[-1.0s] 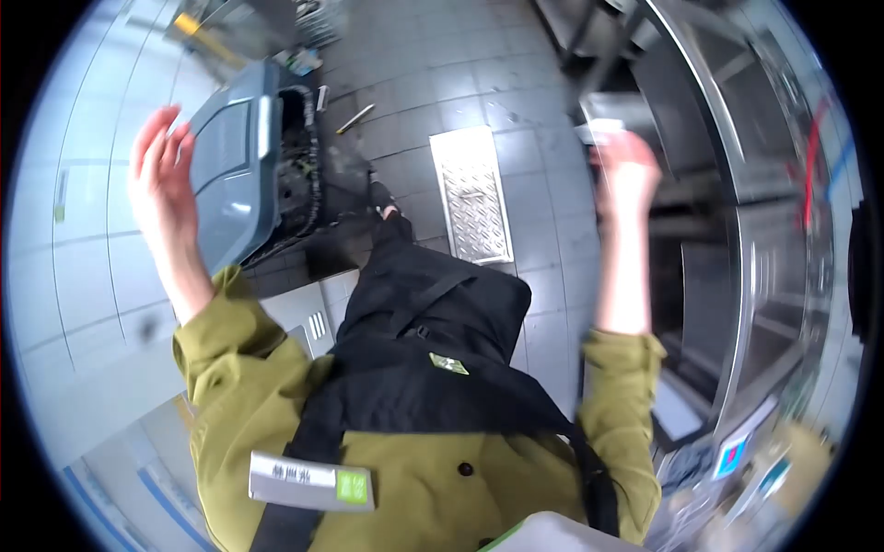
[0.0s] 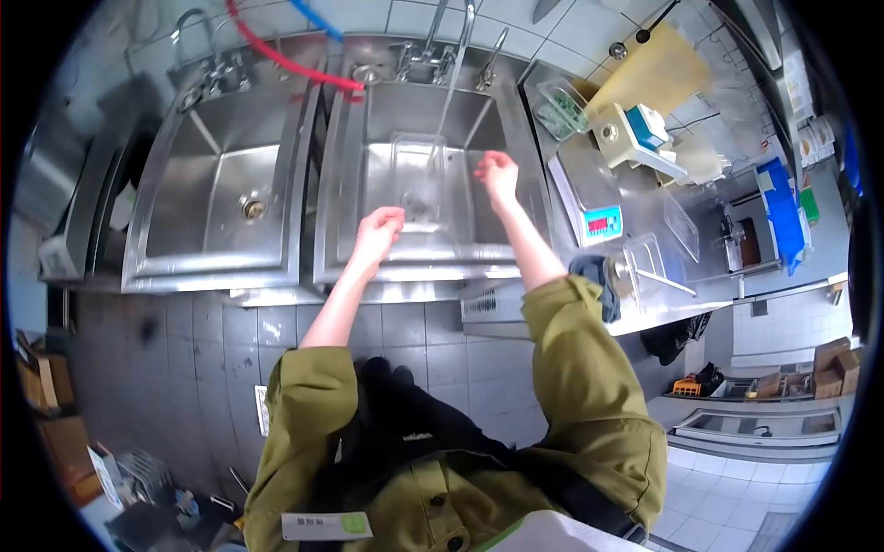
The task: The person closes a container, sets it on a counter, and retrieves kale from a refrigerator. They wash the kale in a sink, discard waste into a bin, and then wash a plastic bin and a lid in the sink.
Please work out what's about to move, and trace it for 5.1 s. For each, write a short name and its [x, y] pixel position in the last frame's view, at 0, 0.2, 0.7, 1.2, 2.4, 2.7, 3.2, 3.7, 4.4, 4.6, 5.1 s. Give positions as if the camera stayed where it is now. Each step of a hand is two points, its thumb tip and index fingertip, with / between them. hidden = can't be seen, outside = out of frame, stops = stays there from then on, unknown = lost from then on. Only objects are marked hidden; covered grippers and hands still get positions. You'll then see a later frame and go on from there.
clear plastic bin: [417, 179] [413, 174] [432, 173] [447, 146] [415, 114] [480, 134] [714, 311] [742, 348] [719, 256] [718, 251] [722, 242]
clear plastic lid: [680, 224] [680, 224] [680, 224] [680, 224] [680, 224] [680, 224] [680, 224] [690, 231] [704, 241] [730, 243] [716, 244]
left hand: [397, 219]/[404, 212] [395, 185]/[388, 185] [412, 193]/[406, 194] [407, 131]/[406, 143] [356, 103]/[359, 108] [483, 162]/[469, 159] [690, 425]/[705, 423] [719, 333]/[720, 335] [713, 251]/[709, 245] [736, 255]/[732, 248] [728, 266]/[721, 265]
right hand: [487, 157]/[484, 153] [465, 85]/[470, 86] [460, 65]/[467, 60] [469, 134]/[472, 141] [448, 59]/[448, 60] [504, 106]/[500, 143] [706, 319]/[708, 303] [744, 371]/[742, 371] [731, 271]/[730, 268] [730, 261]/[729, 257] [728, 261]/[729, 256]

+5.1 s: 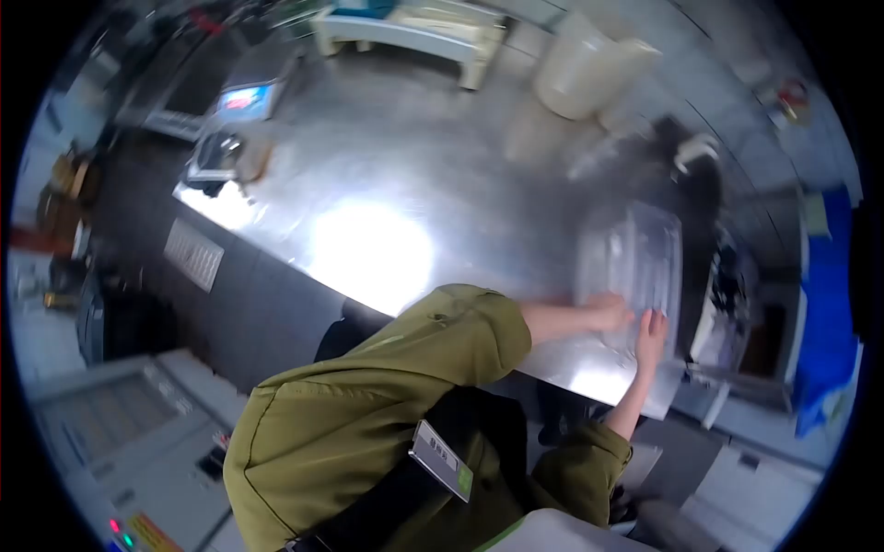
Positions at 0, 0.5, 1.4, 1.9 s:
small clear food container with ladle: [228, 156] [228, 156] [124, 126] [119, 125]
dark gray cloth: [204, 181] [204, 181] [288, 150] [248, 146]
left hand: [625, 316]/[612, 307] [182, 187]/[181, 189] [102, 148]/[105, 142] [101, 144]/[104, 139]
right hand: [643, 315]/[660, 310] [572, 211]/[590, 200] [283, 142]/[299, 131] [225, 146]/[240, 146]

